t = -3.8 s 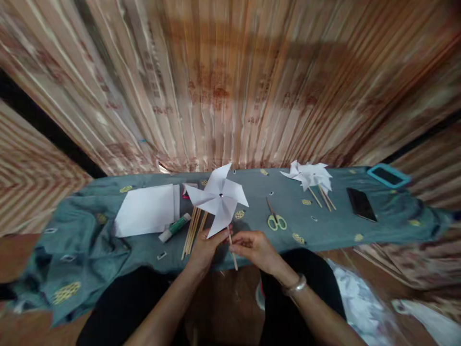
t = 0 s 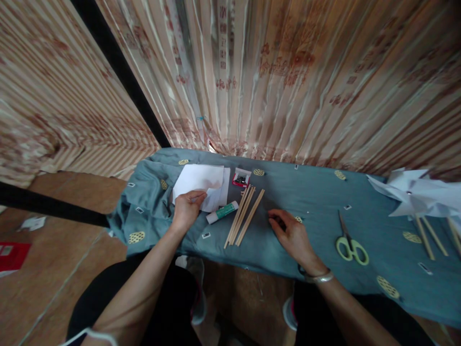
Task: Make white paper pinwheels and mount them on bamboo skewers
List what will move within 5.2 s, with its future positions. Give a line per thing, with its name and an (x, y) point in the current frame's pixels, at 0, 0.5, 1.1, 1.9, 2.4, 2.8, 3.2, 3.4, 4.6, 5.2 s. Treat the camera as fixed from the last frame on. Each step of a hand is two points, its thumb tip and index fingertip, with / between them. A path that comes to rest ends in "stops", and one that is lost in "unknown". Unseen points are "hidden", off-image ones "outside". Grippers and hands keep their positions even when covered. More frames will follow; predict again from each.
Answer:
square sheet of white paper: (201, 185) (201, 186) (180, 179) (311, 231) (305, 225) (304, 226) (295, 220) (289, 221) stops
left hand: (205, 194)/(208, 194) (204, 194)/(207, 194) (176, 177)/(175, 176) (299, 257)/(304, 261) (284, 247)/(287, 243) (278, 237)/(281, 241) (283, 251)/(296, 236) (290, 271)/(298, 246) (285, 271)/(289, 241) (286, 274)/(287, 241)
right hand: (272, 220)/(267, 215) (272, 220)/(268, 214) (274, 218)/(269, 212) (314, 266)/(311, 242) (310, 249)/(303, 247) (309, 233)/(304, 235) (297, 216)/(292, 217) (294, 213)/(289, 215) (288, 210)/(288, 213) (287, 225)/(292, 209)

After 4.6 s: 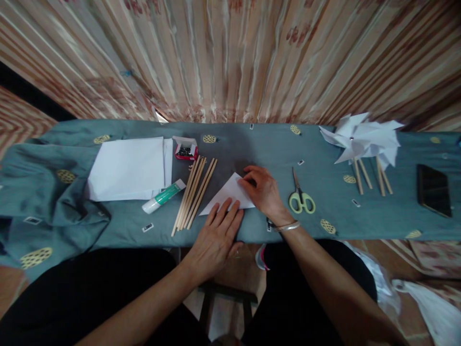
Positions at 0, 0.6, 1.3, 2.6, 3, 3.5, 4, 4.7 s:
square sheet of white paper: (232, 195) (233, 193) (238, 195) (245, 200) (247, 201) (255, 202) (258, 206) (239, 219)
left hand: (241, 242)/(243, 212) (242, 244)/(242, 212) (242, 243)/(241, 211) (222, 245)/(225, 215) (224, 242)/(228, 213) (231, 200)/(238, 178) (228, 203)/(243, 204) (207, 228)/(224, 220)
right hand: (241, 180)/(242, 183) (239, 197)/(245, 178) (269, 203)/(273, 183) (266, 204)/(265, 190) (265, 202)/(264, 190) (268, 208)/(265, 196) (275, 196)/(274, 182) (271, 230)/(249, 215)

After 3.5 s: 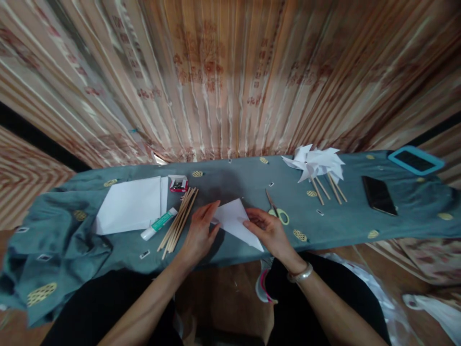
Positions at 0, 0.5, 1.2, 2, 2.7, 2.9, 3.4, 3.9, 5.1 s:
square sheet of white paper: (236, 220) (238, 223) (225, 237) (217, 227) (210, 228) (211, 223) (212, 223) (213, 224) (216, 226)
left hand: (217, 221)/(220, 202) (213, 223)/(226, 222) (199, 249)/(213, 240) (203, 243)/(208, 246) (203, 246)/(201, 228) (222, 262)/(224, 234) (223, 265)/(222, 233) (221, 265)/(221, 234) (205, 270)/(215, 242)
right hand: (244, 222)/(243, 214) (249, 213)/(250, 202) (252, 243)/(232, 231) (232, 224)/(232, 229) (223, 218)/(228, 222) (223, 219)/(227, 222) (223, 219)/(228, 221) (222, 218)/(228, 217) (231, 239)/(220, 230)

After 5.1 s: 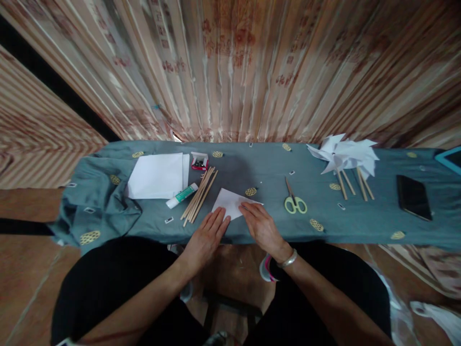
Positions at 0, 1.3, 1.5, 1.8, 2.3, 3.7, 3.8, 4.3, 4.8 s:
square sheet of white paper: (232, 204) (226, 209) (233, 192) (243, 191) (248, 196) (241, 197) (240, 198) stops
left hand: (219, 241)/(229, 218) (205, 240)/(217, 240) (198, 223)/(222, 225) (212, 196)/(221, 198) (236, 203)/(233, 204) (242, 220)/(244, 205) (243, 221)/(245, 205) (246, 223)/(247, 206) (247, 229)/(249, 211)
right hand: (246, 217)/(235, 208) (246, 204)/(240, 196) (257, 199)/(254, 198) (267, 198)/(264, 197) (272, 200)/(270, 202) (246, 211)/(247, 194) (247, 208)/(247, 193) (238, 194)/(234, 187) (213, 181)/(207, 176)

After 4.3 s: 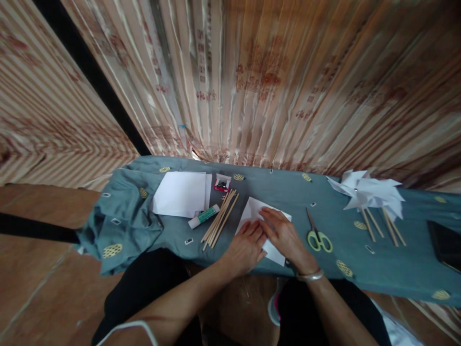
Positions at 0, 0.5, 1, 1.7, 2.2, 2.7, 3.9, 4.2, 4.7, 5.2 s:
left hand: (268, 254)/(269, 234) (272, 263)/(273, 241) (275, 271)/(278, 248) (270, 264)/(272, 239) (269, 262)/(272, 239) (277, 263)/(279, 244) (199, 216)/(204, 211) (194, 221)/(193, 213) (232, 233)/(236, 221) (249, 229)/(251, 205)
right hand: (262, 221)/(257, 213) (241, 207)/(234, 200) (275, 209)/(269, 204) (309, 198)/(306, 200) (256, 211)/(254, 214) (222, 198)/(217, 200) (278, 211)/(272, 209) (279, 215)/(272, 213) (317, 220)/(316, 223) (315, 236)/(319, 231)

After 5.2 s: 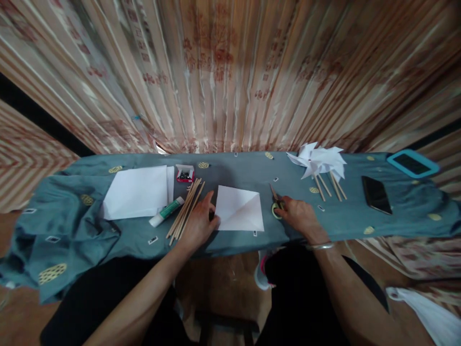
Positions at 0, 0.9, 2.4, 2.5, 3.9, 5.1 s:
square sheet of white paper: (239, 209) (210, 176) (192, 158) (195, 159) (202, 162) (201, 163)
scissors with light green handles: (277, 203) (259, 176) (233, 206) stops
left hand: (216, 215)/(215, 192) (184, 185)/(167, 166) (178, 173)/(174, 170) (180, 173)/(177, 171) (186, 176)/(184, 174) (185, 176)/(183, 174)
right hand: (278, 209)/(281, 204) (257, 182)/(258, 177) (234, 218)/(222, 208) (234, 217)/(222, 207) (234, 218)/(223, 208) (231, 218)/(225, 210)

